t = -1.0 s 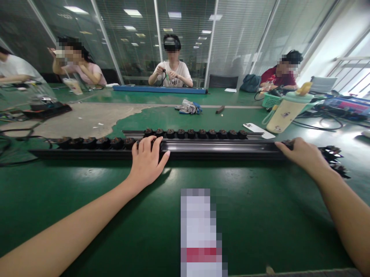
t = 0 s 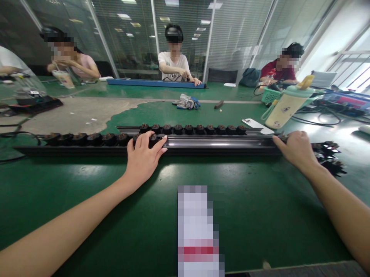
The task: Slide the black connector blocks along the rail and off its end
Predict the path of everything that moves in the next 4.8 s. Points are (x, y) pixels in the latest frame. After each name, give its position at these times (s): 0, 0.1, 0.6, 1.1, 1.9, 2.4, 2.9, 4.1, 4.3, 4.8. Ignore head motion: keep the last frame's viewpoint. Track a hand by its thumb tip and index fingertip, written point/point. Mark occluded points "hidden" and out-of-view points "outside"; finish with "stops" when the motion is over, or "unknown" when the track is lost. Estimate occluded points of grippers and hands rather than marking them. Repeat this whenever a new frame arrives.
black connector block: (285, 140) (285, 139) (284, 139) (296, 138) (311, 140) (315, 144) (319, 148) hidden hidden hidden
left hand: (163, 148)/(166, 138) (163, 148)/(166, 138) (163, 148)/(164, 137) (164, 148)/(164, 137) (166, 149)/(162, 147) (165, 150)/(158, 147) (166, 150)/(158, 147) (166, 151)/(160, 140) (166, 151)/(158, 135) (164, 152)/(158, 142)

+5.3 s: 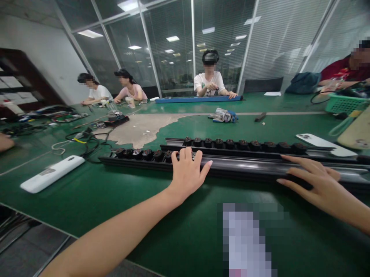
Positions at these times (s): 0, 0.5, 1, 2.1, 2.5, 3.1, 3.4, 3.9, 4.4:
black connector block: (194, 157) (192, 158) (190, 160) (211, 162) (219, 164) (226, 164) (233, 165) (235, 165) (238, 165)
left hand: (209, 162)/(199, 157) (201, 159)/(192, 154) (196, 159)/(184, 159) (214, 167)/(204, 165) (219, 172)/(212, 163) (223, 180)/(220, 163) (225, 181)/(225, 162) (225, 180)/(228, 160) (223, 176)/(217, 169)
right hand: (283, 184)/(283, 179) (282, 192)/(279, 186) (280, 188)/(276, 180) (278, 188)/(277, 182) (278, 188)/(276, 182) (274, 189)/(269, 172) (256, 187)/(244, 170) (256, 188)/(243, 172) (260, 187)/(246, 172)

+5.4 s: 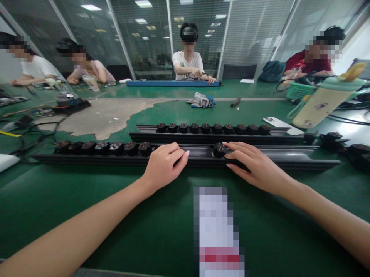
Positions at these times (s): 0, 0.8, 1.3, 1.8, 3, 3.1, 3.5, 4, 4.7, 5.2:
black connector block: (220, 150) (225, 150) (228, 150) (231, 150) (238, 150) (239, 151) (247, 152) (248, 151) (251, 152) (256, 151)
right hand: (231, 167)/(226, 160) (241, 164)/(232, 159) (243, 163)/(234, 160) (246, 162)/(238, 160) (240, 163)/(227, 152) (241, 163)/(229, 153) (249, 159)/(239, 153) (249, 156)/(238, 145) (252, 154)/(243, 147) (256, 153)/(248, 148)

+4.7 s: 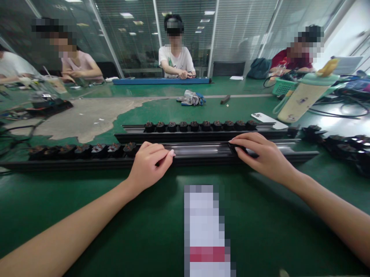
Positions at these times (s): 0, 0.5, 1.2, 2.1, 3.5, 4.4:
black connector block: (237, 148) (241, 148) (247, 146) (260, 143) (267, 142) (273, 141)
right hand: (238, 151)/(229, 144) (242, 150)/(234, 145) (243, 146)/(240, 144) (246, 143)/(257, 140) (257, 143)/(265, 142) (263, 141)/(272, 141)

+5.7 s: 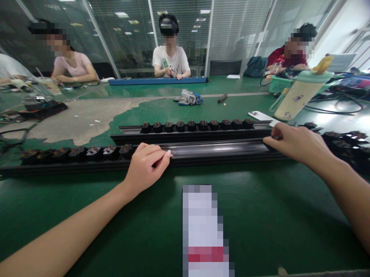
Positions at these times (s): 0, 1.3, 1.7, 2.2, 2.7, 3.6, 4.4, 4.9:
black connector block: (276, 139) (280, 138) (282, 138) (284, 138) (285, 138) (290, 139) (295, 137) (296, 137)
right hand: (265, 139)/(275, 138) (269, 137)/(280, 138) (270, 137)/(281, 138) (271, 137)/(283, 138) (272, 137)/(283, 138) (279, 136)/(290, 138) (283, 135)/(295, 137) (284, 135)/(296, 137)

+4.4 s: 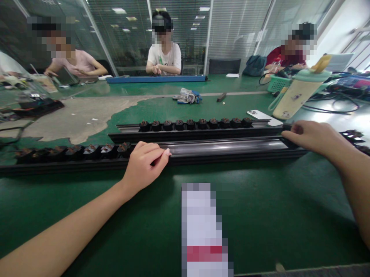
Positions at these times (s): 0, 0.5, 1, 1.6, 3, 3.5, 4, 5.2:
black connector block: (293, 136) (294, 136) (294, 136) (293, 136) hidden hidden (303, 137) (312, 142)

